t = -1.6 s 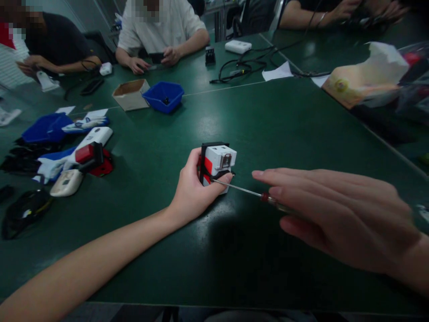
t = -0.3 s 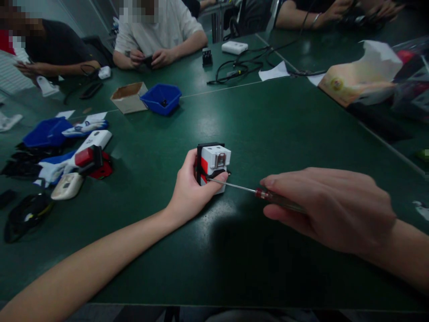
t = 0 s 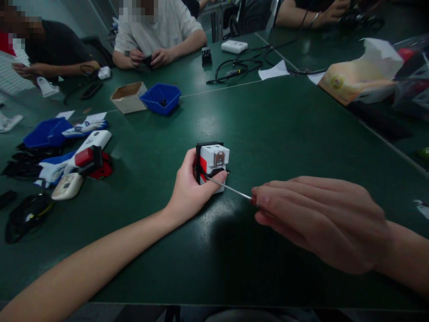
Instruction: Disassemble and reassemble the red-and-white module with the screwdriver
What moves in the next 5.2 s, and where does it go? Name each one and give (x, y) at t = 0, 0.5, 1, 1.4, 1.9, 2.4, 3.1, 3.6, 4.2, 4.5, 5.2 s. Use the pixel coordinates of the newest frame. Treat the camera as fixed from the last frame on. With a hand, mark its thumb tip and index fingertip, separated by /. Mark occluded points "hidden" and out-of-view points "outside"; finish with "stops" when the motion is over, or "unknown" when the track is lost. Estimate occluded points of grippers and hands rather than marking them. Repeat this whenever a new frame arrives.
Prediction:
red-and-white module with black bracket: (212, 164) (212, 164) (212, 164) (213, 164) (211, 163) (211, 163) (211, 163) (211, 163) (208, 163) (199, 151) (119, 129)
screwdriver: (253, 199) (257, 196) (255, 200) (254, 198) (274, 191) (269, 189) (268, 191) (266, 193) (262, 189) (241, 191) (217, 201)
left hand: (229, 173)/(212, 155) (229, 173)/(212, 156) (228, 173)/(212, 155) (228, 173)/(212, 156) (228, 172)/(212, 155) (226, 170)/(211, 154) (226, 170)/(211, 155) (227, 171)/(211, 155) (225, 170)/(209, 155) (209, 162)/(198, 141) (128, 133)/(109, 122)
right hand: (263, 216)/(256, 211) (264, 209)/(258, 201) (262, 218)/(255, 205) (270, 217)/(259, 213) (279, 199)/(281, 208) (274, 197)/(272, 202) (279, 205)/(268, 203) (276, 208)/(264, 204) (271, 208)/(267, 203) (251, 210)/(246, 205) (230, 208)/(229, 211)

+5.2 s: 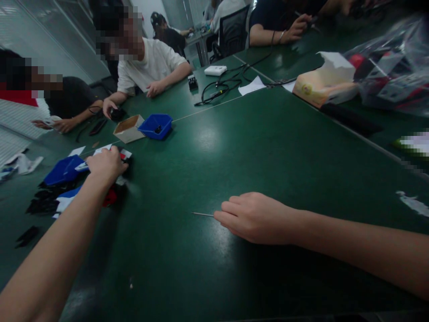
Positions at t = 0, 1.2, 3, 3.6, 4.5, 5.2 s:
screwdriver: (212, 216) (216, 211) (234, 188) (236, 186) (262, 176) (256, 175)
black plastic frame bracket: hidden hidden (227, 197) (231, 197) (249, 193) (247, 194)
red module: (110, 197) hidden (109, 189) (193, 195) (231, 196) (232, 196)
left hand: (131, 161)/(115, 154) (118, 181)/(112, 175) (118, 185)/(100, 194) (198, 198)/(192, 179) (229, 222)/(222, 179) (128, 175)/(116, 183)
right hand: (225, 221)/(225, 223) (224, 219)/(222, 215) (231, 192)/(230, 192) (229, 191)/(232, 195) (249, 180)/(261, 191) (251, 181)/(258, 188)

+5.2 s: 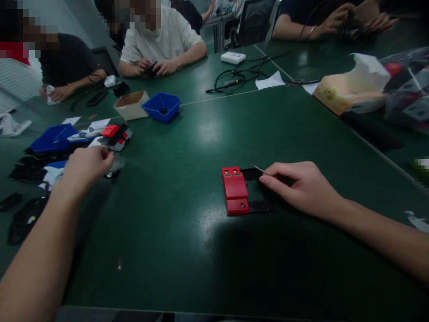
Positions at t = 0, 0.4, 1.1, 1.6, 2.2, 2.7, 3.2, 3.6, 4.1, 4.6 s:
screwdriver: (264, 173) (265, 168) (257, 166) (255, 167) (254, 167) (254, 167) (255, 167) (257, 160) (256, 163) (255, 163)
black plastic frame bracket: (255, 191) (255, 190) (256, 190) (257, 190) (258, 190) (257, 191) (257, 191) (258, 194) (259, 195) (265, 198)
red module: (235, 191) (235, 191) (235, 191) (235, 191) (235, 191) (235, 191) (235, 191) (235, 189) (236, 195) (242, 202)
small black clip with screws: (111, 173) (135, 179) (199, 196) (200, 196) (203, 196) (203, 195) (202, 188) hidden hidden hidden
left hand: (124, 153)/(110, 160) (171, 168)/(164, 175) (203, 206)/(203, 181) (203, 208)/(197, 188) (204, 207)/(204, 185) (205, 209)/(205, 184) (206, 197)/(202, 170) (239, 201)/(235, 173) (241, 213)/(239, 180) (244, 225)/(249, 196)
right hand: (259, 178)/(263, 186) (260, 174)/(262, 182) (268, 172)/(258, 173) (265, 173)/(259, 175) (262, 175)/(258, 175) stops

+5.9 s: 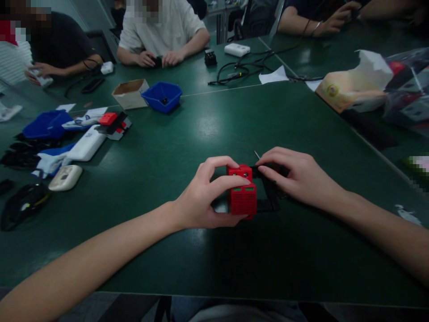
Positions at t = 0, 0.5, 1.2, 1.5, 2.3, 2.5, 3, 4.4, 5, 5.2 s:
red module: (242, 192) (241, 202) (245, 205) (245, 204) (246, 206) (247, 205) (245, 201) (239, 177) (233, 172) (234, 174)
left hand: (242, 214)/(249, 185) (244, 227)/(242, 202) (246, 232)/(245, 218) (248, 250)/(239, 200) (249, 239)/(241, 193) (250, 240)/(242, 194) (247, 234)/(244, 205) (238, 198)/(248, 177) (238, 200)/(240, 167) (235, 195)/(240, 171)

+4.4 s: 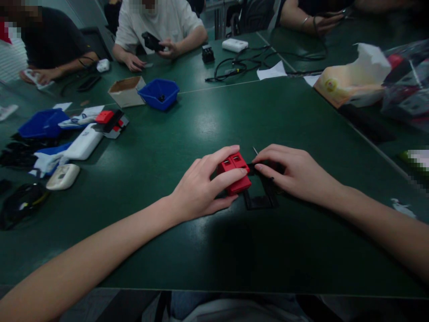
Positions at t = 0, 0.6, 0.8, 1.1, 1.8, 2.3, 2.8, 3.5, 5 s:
screwdriver: (255, 151) (256, 152) (256, 151) (257, 152) (265, 151) (260, 151) (260, 152) (260, 154) (269, 183)
black plastic frame bracket: (259, 187) (258, 187) (259, 187) (258, 189) (260, 192) (263, 181) (268, 172) (238, 202) (219, 168)
red module: (235, 174) (229, 169) (230, 170) (229, 168) (230, 171) (228, 172) (230, 174) (228, 179) (248, 167)
left hand: (235, 195)/(244, 173) (235, 196)/(236, 164) (231, 192)/(236, 168) (230, 188)/(235, 164) (232, 192)/(235, 163) (230, 193)/(236, 161) (231, 192)/(237, 158) (228, 252)/(241, 156) (233, 205)/(208, 134)
right hand: (258, 168)/(253, 167) (258, 167)/(253, 167) (257, 168)/(254, 168) (255, 171)/(253, 168) (258, 172)/(256, 173) (265, 160)/(258, 160) (269, 152)/(270, 148) (250, 179)/(249, 172) (251, 184)/(250, 143)

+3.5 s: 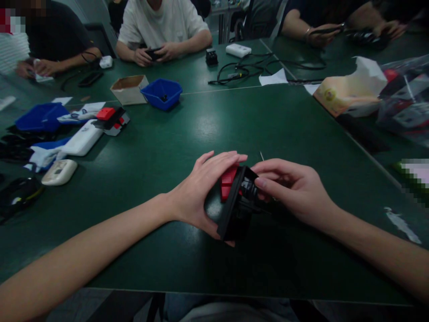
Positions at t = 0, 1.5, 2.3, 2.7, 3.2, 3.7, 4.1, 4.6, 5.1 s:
screwdriver: (262, 157) (270, 186) (270, 186) (270, 186) (270, 186) hidden hidden hidden hidden
black plastic frame bracket: (238, 204) (220, 170) (220, 169) (223, 173) (226, 178) (227, 179) (226, 178) (226, 182) (226, 181)
red module: (229, 182) (248, 170) (256, 173) (281, 164) (268, 165) (264, 164) (262, 168) (258, 174) (256, 172)
left hand: (226, 254)/(243, 159) (232, 207)/(212, 135) (232, 206)/(212, 138) (230, 209)/(219, 141) (228, 228)/(224, 145) (232, 221)/(227, 144) (230, 202)/(235, 150) stops
right hand: (251, 182)/(249, 175) (250, 188)/(251, 146) (251, 193)/(254, 145) (288, 190)/(257, 142) (267, 190)/(261, 133) (258, 191)/(270, 134) (260, 187)/(269, 144) (257, 195)/(268, 146) (253, 198)/(263, 145)

